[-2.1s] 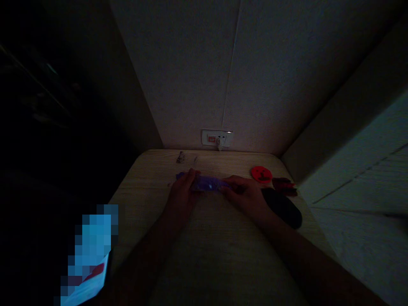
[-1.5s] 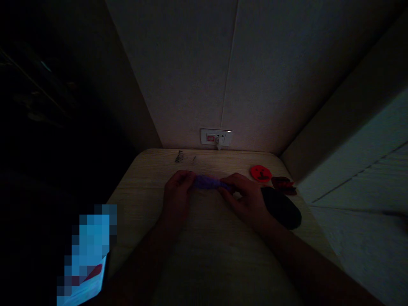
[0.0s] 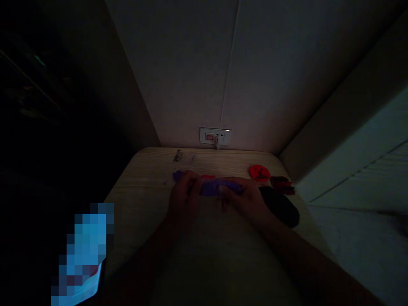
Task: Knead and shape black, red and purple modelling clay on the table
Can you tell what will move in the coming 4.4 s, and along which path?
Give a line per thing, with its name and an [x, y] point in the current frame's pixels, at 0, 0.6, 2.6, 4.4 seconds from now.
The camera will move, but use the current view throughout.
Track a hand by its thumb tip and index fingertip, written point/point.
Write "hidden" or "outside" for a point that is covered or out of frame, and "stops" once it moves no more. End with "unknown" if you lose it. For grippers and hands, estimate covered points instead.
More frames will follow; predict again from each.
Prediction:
purple modelling clay: [209, 187] [219, 181] [180, 183] hidden
clear plastic wrapper: [199, 184] [189, 177] hidden hidden
left hand: [203, 178]/[200, 183] [190, 169]/[188, 174] unknown
right hand: [216, 190]/[211, 188] [220, 182]/[219, 185] [186, 215]/[188, 176] [208, 178]/[206, 154]

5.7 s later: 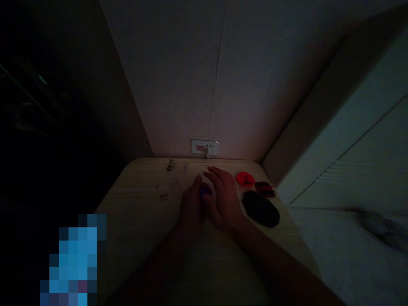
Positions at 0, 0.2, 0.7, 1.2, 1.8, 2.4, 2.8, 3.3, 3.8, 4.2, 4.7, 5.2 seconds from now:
purple modelling clay: [205, 190] [202, 197] [207, 182] [210, 178] [209, 177] [197, 190] [198, 196] [199, 203] [199, 198] [209, 183] [207, 184] [208, 187]
right hand: [205, 196]/[203, 174] [214, 187]/[209, 176] [204, 187]/[206, 178] [211, 184]/[212, 177] [214, 180]/[212, 175] [200, 197]/[203, 186] [196, 203]/[196, 176] [199, 207]/[195, 178] [194, 204]/[198, 189] [215, 178]/[214, 181] [213, 180]/[213, 181] [210, 182]/[209, 187]

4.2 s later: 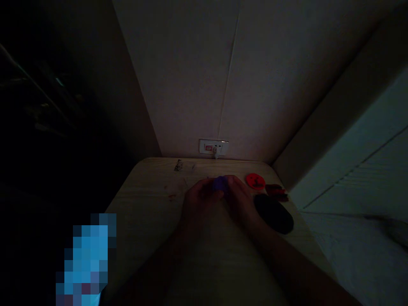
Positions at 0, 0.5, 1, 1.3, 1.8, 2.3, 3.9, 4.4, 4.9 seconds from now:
purple modelling clay: [219, 184] [217, 185] [218, 189] [219, 194] [222, 190] [217, 187] [206, 207] hidden hidden
left hand: [224, 189]/[218, 182] [218, 187]/[217, 181] [221, 191]/[216, 180] [222, 191]/[221, 187] [226, 197]/[222, 192] [216, 184]/[217, 185] [203, 178]/[222, 184] [198, 178]/[221, 180] [198, 185]/[216, 181]
right hand: [225, 180]/[224, 183] [223, 182]/[223, 182] [220, 183]/[219, 189] [221, 184]/[221, 194] [230, 178]/[229, 196] [217, 186]/[219, 201] [209, 193]/[209, 177] [196, 212]/[192, 184] [198, 215]/[190, 184]

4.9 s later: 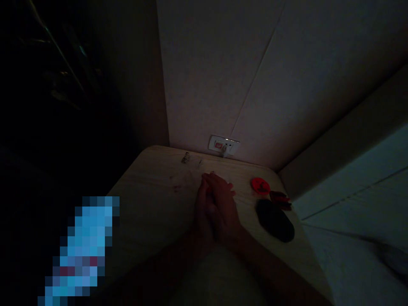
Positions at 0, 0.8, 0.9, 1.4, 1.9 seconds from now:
purple modelling clay: hidden [218, 206] [219, 201] [230, 181] [224, 185]
left hand: [209, 179]/[226, 179] [207, 174]/[228, 184] [205, 171]/[227, 182] [227, 181]/[223, 175] [223, 179]/[220, 178]
right hand: [209, 209]/[202, 177] [227, 193]/[210, 175] [240, 186]/[218, 173] [231, 182]/[236, 179] [230, 180]/[226, 180]

